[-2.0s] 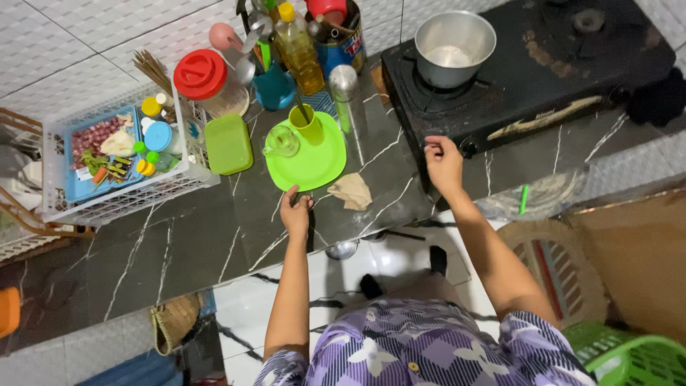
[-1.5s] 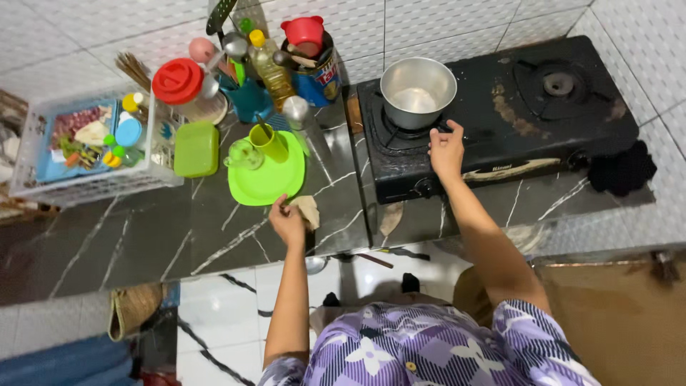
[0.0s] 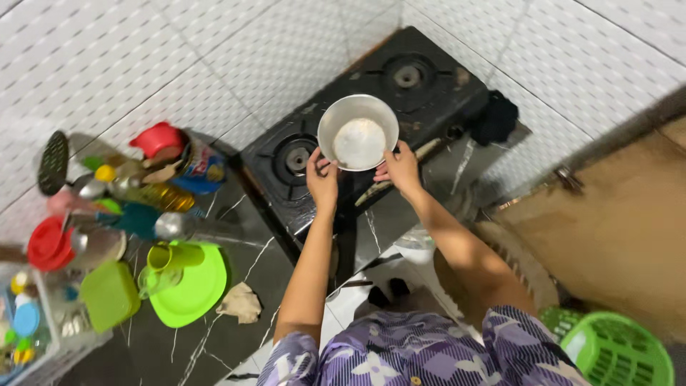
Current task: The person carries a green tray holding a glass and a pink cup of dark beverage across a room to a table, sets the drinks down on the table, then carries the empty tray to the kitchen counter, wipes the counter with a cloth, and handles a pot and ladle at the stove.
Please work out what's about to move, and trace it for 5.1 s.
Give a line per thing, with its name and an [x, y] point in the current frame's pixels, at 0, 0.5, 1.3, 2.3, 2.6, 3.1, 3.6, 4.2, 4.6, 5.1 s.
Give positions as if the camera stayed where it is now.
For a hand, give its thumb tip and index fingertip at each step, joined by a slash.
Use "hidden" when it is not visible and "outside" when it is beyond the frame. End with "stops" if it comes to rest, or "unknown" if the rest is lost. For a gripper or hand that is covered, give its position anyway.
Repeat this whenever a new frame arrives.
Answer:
aluminium pot: [358, 132] [408, 112] [399, 65] [398, 68] [398, 67] [398, 69] [403, 65] stops
round grey bucket lid: [422, 236] [422, 236] [422, 236] [422, 236] [422, 236] [422, 236] [422, 236] [422, 236] [422, 236] [447, 220]
left hand: [335, 163]/[320, 149] [391, 133]/[379, 119] [404, 71]/[387, 64] [406, 66]/[388, 61] [406, 66]/[388, 61] [408, 66]/[390, 64] [414, 113]/[400, 105] [454, 216]/[452, 209] [441, 241]/[437, 238] [424, 237]/[409, 236]
right hand: [385, 150]/[390, 141] [445, 128]/[450, 120] [451, 45]/[448, 47] [450, 42]/[446, 47] [450, 40]/[446, 46] [449, 40]/[445, 50] [461, 72]/[452, 82] [473, 187]/[468, 195] [454, 220]/[453, 224] [435, 211]/[441, 206]

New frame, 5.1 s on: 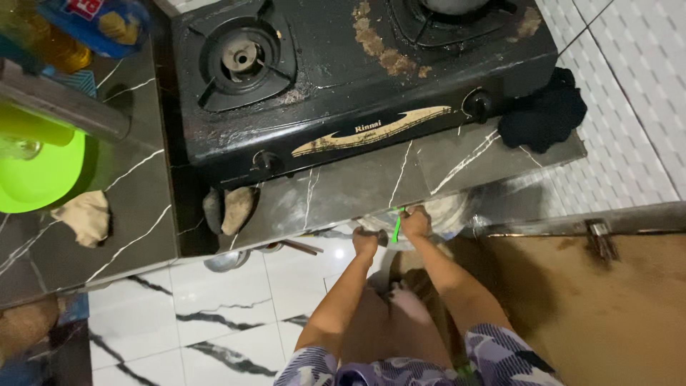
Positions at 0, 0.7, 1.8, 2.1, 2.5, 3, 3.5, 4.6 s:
green long-handled plastic ladle: [398, 224] [441, 214] [451, 256] [447, 252] [442, 247] [435, 240] [445, 253] [503, 292]
round grey bucket lid: [420, 222] [420, 221] [430, 212] [427, 212] [428, 213] [433, 211] [430, 212] [425, 221]
left hand: [376, 231]/[360, 223] [373, 224]/[377, 223] [363, 213]/[372, 213] [360, 215]/[371, 214] [355, 218]/[368, 217] [357, 215]/[369, 211] [358, 212]/[366, 208] [370, 233]/[369, 226]
right hand: [399, 205]/[411, 203] [438, 229]/[448, 222] [458, 288]/[472, 272] [427, 235]/[433, 225] [414, 217]/[414, 203] [440, 231]/[436, 240] [472, 271]/[463, 267] [541, 363]/[541, 364]

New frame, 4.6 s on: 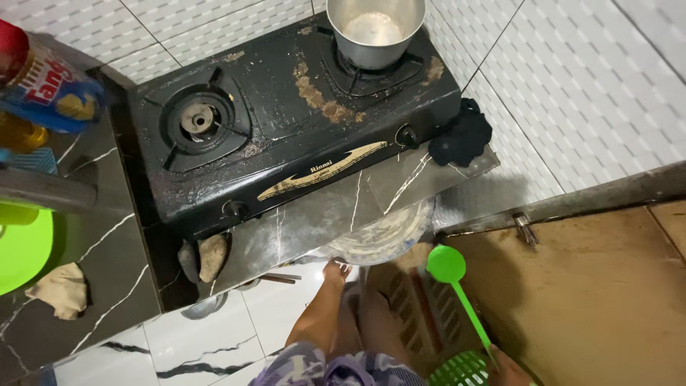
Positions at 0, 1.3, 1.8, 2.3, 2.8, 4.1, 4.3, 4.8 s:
green long-handled plastic ladle: [458, 287] outside outside outside outside [466, 292] [429, 277] [379, 247]
left hand: [337, 256]/[335, 250] [339, 209]/[343, 204] [327, 203]/[328, 197] [335, 204]/[337, 199] [336, 212]/[340, 207] [376, 260]/[380, 256] [369, 266]/[372, 261] [335, 274]/[338, 267]
right hand: [492, 342]/[493, 343] [482, 32]/[477, 34] [441, 55]/[443, 47] [443, 69]/[443, 52] [445, 83]/[446, 48] [469, 361]/[461, 345] [414, 317]/[413, 310] [373, 255]/[374, 247]

